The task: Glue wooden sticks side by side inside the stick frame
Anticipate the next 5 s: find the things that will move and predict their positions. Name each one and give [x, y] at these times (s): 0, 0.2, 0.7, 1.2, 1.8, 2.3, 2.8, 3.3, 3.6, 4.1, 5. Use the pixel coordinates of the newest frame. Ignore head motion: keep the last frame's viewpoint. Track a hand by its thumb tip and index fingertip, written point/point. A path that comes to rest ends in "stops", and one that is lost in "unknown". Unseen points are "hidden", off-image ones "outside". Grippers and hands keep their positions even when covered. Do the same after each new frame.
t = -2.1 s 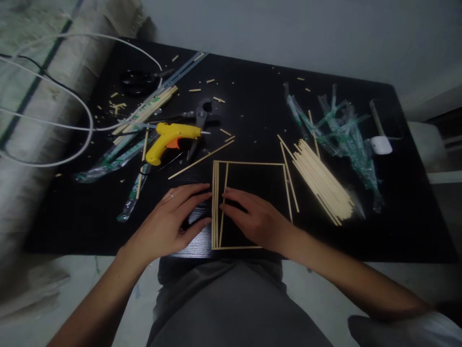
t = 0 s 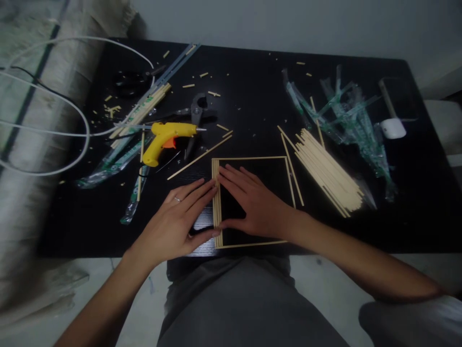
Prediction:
yellow hot glue gun: [166, 136] [166, 136] [166, 136] [166, 136] [166, 136] [166, 136] [166, 136] [171, 131] [161, 128] [170, 148] [179, 149]
left hand: [218, 230]/[220, 186] [218, 230]/[222, 187] [220, 228]/[224, 187] [218, 227]/[219, 189] [214, 217]/[217, 190] [212, 215]/[220, 191] [152, 133]/[142, 140] [173, 136]/[159, 150] [171, 143]/[163, 138] [172, 159]/[168, 152] [182, 161]/[180, 166]
right hand: [217, 227]/[212, 176] [216, 228]/[212, 177] [217, 226]/[212, 177] [217, 224]/[208, 180] [216, 197]/[213, 181] [210, 198]/[212, 166] [209, 204]/[211, 169] [209, 201]/[210, 174] [210, 198]/[214, 177] [210, 197]/[216, 183] [210, 196]/[216, 178]

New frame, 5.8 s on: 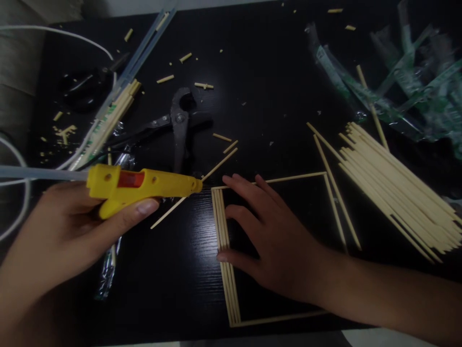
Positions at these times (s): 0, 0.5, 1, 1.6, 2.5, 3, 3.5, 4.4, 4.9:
yellow hot glue gun: [139, 187] [144, 189] [147, 191] [147, 191] [148, 191] [153, 194] [156, 202] [155, 194] [155, 192]
left hand: [146, 200]/[145, 191] [153, 203]/[156, 200] [155, 207]/[161, 203] [155, 206]/[159, 210] [157, 204]/[164, 199] [162, 209]/[165, 209] [162, 215]/[172, 207] [161, 207]/[167, 209] [165, 207]/[158, 218]

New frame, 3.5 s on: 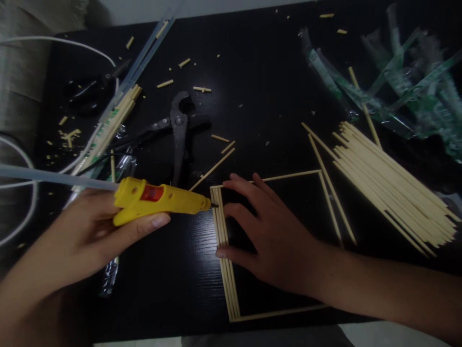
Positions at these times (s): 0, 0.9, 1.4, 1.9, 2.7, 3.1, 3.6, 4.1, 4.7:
yellow hot glue gun: [157, 200] [156, 193] [156, 191] [156, 190] [158, 189] [155, 191] [117, 162] [135, 148] [133, 149]
left hand: [164, 213]/[173, 206] [162, 205]/[168, 208] [166, 205]/[160, 216] [165, 203]/[162, 211] [167, 206]/[167, 212] [162, 207]/[167, 207] [146, 183]/[139, 195] [135, 160]/[126, 155] [210, 222]/[213, 203]
right hand: [214, 249]/[221, 216] [214, 248]/[222, 216] [215, 248]/[221, 216] [215, 248]/[221, 216] [215, 247]/[220, 215] [216, 248]/[221, 212] [215, 247]/[220, 203] [216, 247]/[219, 197] [214, 248]/[217, 195]

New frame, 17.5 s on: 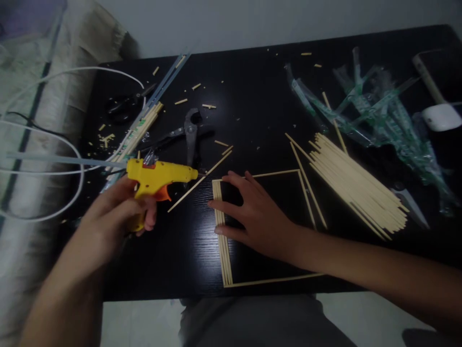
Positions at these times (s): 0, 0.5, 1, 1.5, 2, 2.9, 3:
yellow hot glue gun: [155, 180] [168, 182] [175, 190] [172, 194] [172, 196] stops
left hand: [158, 198]/[150, 201] [177, 180]/[186, 182] [182, 189]/[175, 207] [178, 191]/[174, 209] [182, 192]/[173, 212] [183, 196]/[173, 213] [182, 197]/[172, 214]

